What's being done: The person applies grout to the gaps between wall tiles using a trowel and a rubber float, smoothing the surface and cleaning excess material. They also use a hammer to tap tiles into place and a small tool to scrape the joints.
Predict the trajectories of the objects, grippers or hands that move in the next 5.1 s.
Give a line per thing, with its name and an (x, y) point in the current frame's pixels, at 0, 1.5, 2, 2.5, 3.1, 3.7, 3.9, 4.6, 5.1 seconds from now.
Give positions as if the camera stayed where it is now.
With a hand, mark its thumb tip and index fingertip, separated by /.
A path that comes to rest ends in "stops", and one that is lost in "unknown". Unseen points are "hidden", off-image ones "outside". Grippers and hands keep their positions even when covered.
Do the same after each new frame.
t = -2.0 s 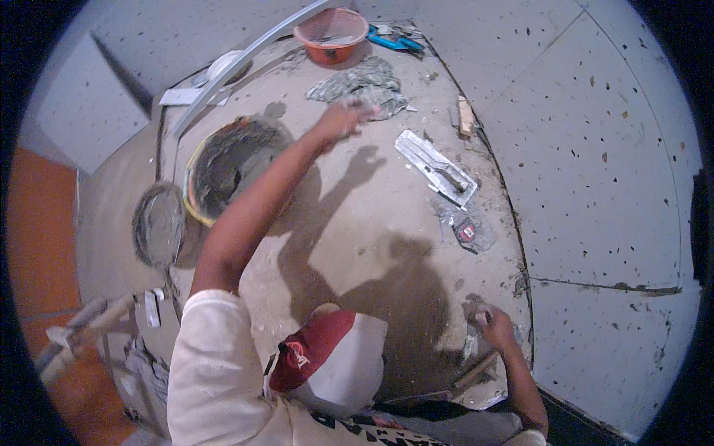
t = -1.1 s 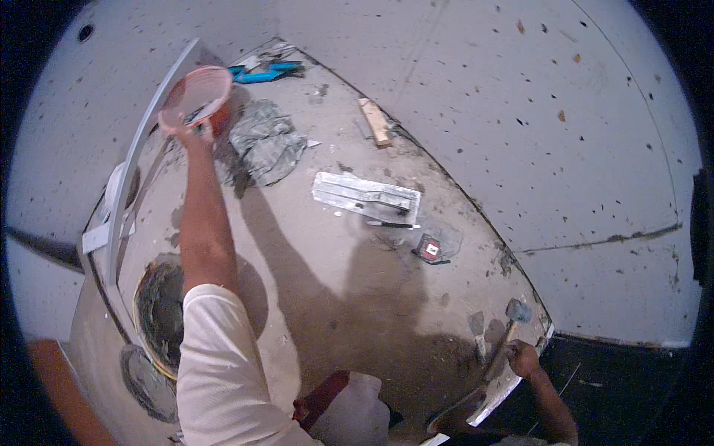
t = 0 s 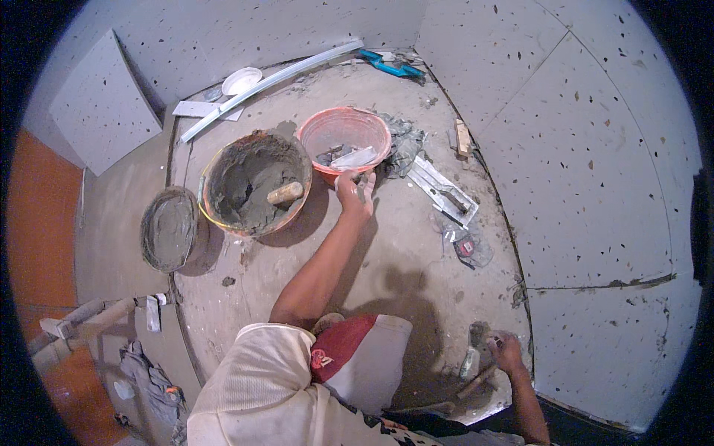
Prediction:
orange plastic bucket with pale rim: (344, 143) (344, 145) (344, 145) (344, 145) (344, 145) (343, 143) (375, 158) (404, 270) (407, 264)
left hand: (355, 169)/(352, 163) (364, 191)/(352, 188) (372, 181)/(358, 179) (340, 188)/(329, 162) (342, 195)/(325, 166) (382, 133)/(379, 108) (407, 121)/(384, 90) (440, 226)/(434, 191) (401, 205)/(385, 173)
right hand: (491, 343)/(492, 337) (486, 332)/(491, 324) (482, 338)/(486, 331) (483, 336)/(487, 328) (480, 332)/(482, 323) (484, 339)/(486, 327) (488, 329)/(492, 318) (411, 257)/(413, 251) (411, 267)/(412, 266)

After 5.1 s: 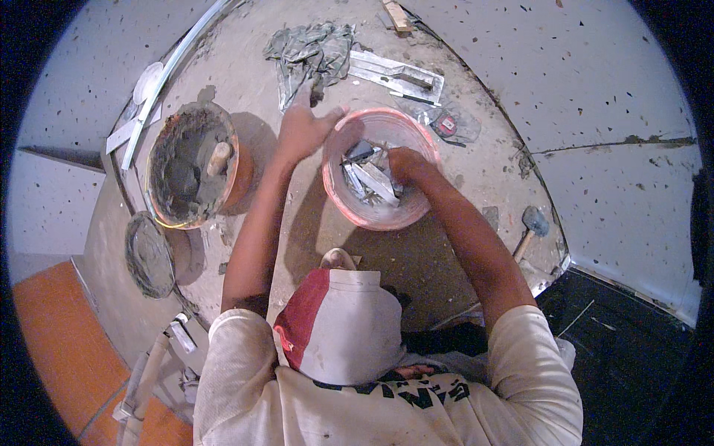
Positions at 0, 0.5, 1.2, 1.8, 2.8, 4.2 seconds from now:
gray striped rag: (309, 56) (309, 56) (314, 48) (339, 63) (391, 105) (391, 105)
left hand: (345, 107)/(315, 83) (329, 84)/(306, 60) (300, 54)/(293, 57) (307, 55)/(287, 41) (289, 122)/(277, 110) (471, 131)/(482, 114)
right hand: (395, 168)/(396, 167) (383, 158)/(391, 156) (406, 150)/(405, 143) (453, 178)/(451, 176) (550, 274)/(553, 278) (556, 261)/(556, 262)

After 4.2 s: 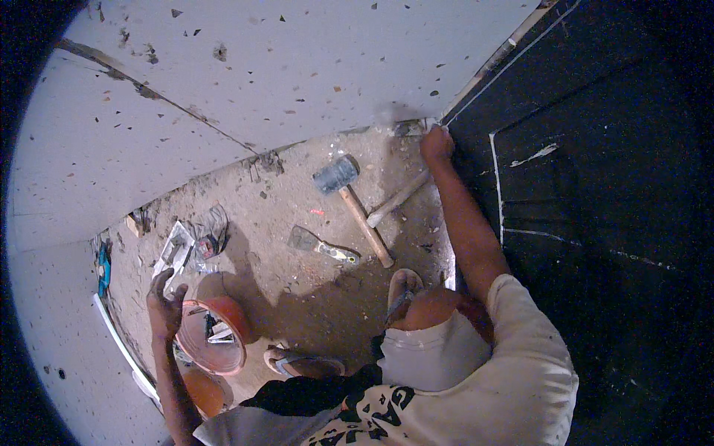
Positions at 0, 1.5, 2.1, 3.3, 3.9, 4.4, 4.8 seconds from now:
thin metal nails: hidden hidden hidden hidden (303, 207) (285, 220) (289, 230)
left hand: (181, 286)/(170, 270) (225, 266)/(215, 251) (238, 278)/(230, 257) (252, 277)/(247, 254) (308, 210)/(312, 215) (296, 220)/(302, 228) (298, 235)/(302, 241)
right hand: (428, 136)/(431, 133) (421, 155)/(430, 147) (429, 147)/(435, 138) (436, 153)/(441, 150) (322, 213)/(320, 208) (434, 138)/(433, 134) (410, 145)/(406, 144)

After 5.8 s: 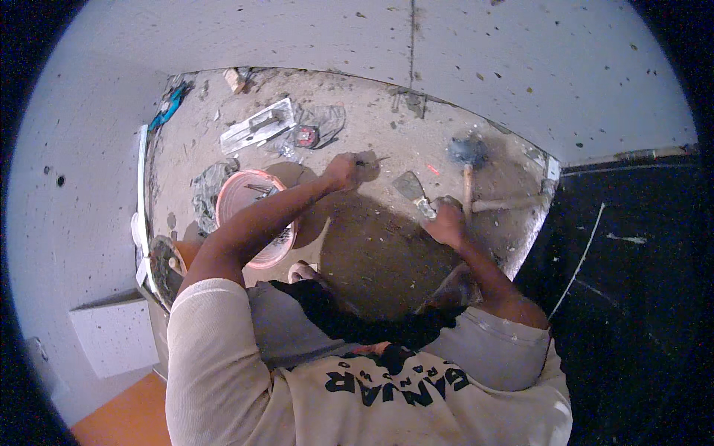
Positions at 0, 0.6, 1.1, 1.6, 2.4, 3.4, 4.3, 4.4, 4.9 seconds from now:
putty knife: (419, 200) (406, 228) hidden hidden hidden (405, 11) (432, 119) (404, 135) (304, 169)
thin metal nails: (374, 162) (290, 133) (334, 130) (345, 138) (366, 124) (369, 125) (369, 112) (336, 114) (279, 94)
left hand: (358, 172)/(357, 168) (287, 140)/(286, 139) (319, 137)/(318, 134) (334, 141)/(335, 139) (347, 129)/(348, 125) (353, 132)/(352, 130) (341, 121)/(341, 116) (330, 121)/(331, 118) (279, 91)/(275, 102)
right hand: (422, 221)/(436, 205) (425, 239)/(428, 225) (484, 260)/(485, 254) (480, 264)/(482, 258) outside (416, 48)/(438, 26) (417, 130)/(433, 124) (401, 151)/(414, 144) (329, 182)/(324, 163)

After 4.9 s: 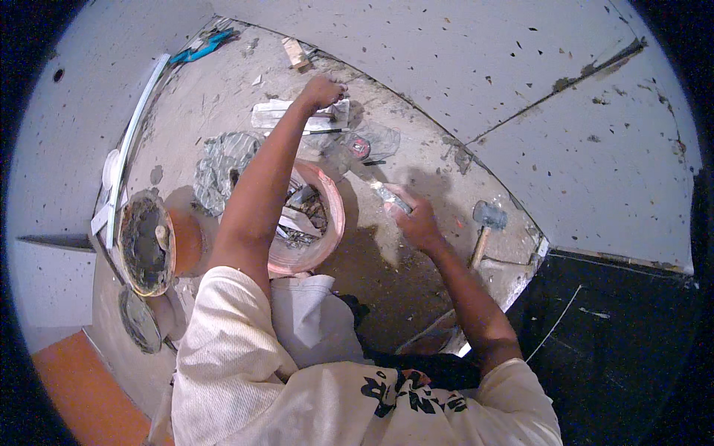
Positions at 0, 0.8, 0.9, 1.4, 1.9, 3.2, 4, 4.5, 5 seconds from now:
putty knife: (377, 188) (139, 162) (101, 204) (169, 215) (201, 158) (431, 229) (429, 239) stops
small white tile strip: hidden hidden hidden hidden hidden (298, 224) (298, 224) (302, 194) (304, 198)
left hand: (347, 89)/(335, 98) (304, 142)/(303, 138) (285, 149)/(281, 146) (296, 147)/(295, 147) (292, 152)/(294, 146) (284, 195)/(285, 189) (287, 212)/(287, 200) (286, 197)/(287, 189) (291, 207)/(288, 196)
right hand: (389, 208)/(385, 187) (160, 193)/(147, 158) (118, 232)/(104, 203) (187, 207)/(177, 203) (232, 153)/(215, 142) (453, 241)/(451, 225) (453, 253)/(452, 234) (454, 254)/(453, 235) (452, 257)/(450, 239)

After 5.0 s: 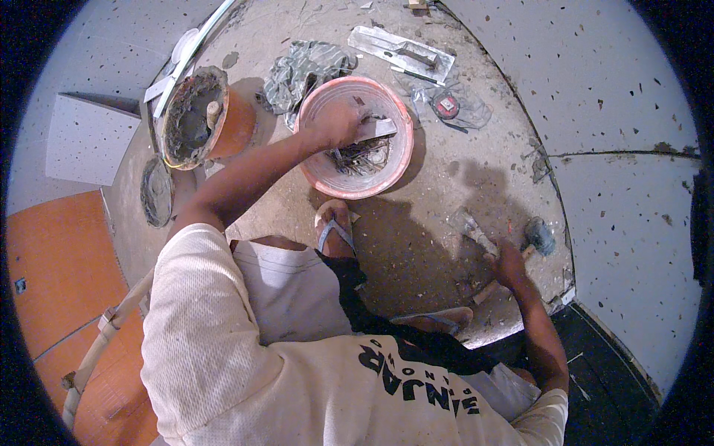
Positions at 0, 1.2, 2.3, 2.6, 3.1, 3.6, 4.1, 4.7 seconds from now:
putty knife: (475, 231) (473, 236) (473, 236) (473, 236) (473, 236) (473, 236) (473, 236) (542, 224)
small white tile strip: (376, 129) hidden (358, 125) (343, 123) (364, 127) stops
left hand: (359, 132)/(360, 121) (372, 140)/(364, 131) (383, 136)/(381, 127) (356, 146)/(359, 135) (372, 156)/(375, 140) (360, 120)/(357, 112) (345, 107)/(345, 101) (423, 51)/(420, 45)
right hand: (489, 258)/(495, 239) (527, 238)/(529, 234) (575, 266)/(578, 263) (567, 250)/(572, 249) (577, 269)/(582, 266) (574, 270)/(577, 266) (510, 255)/(511, 248) (529, 250)/(537, 246)

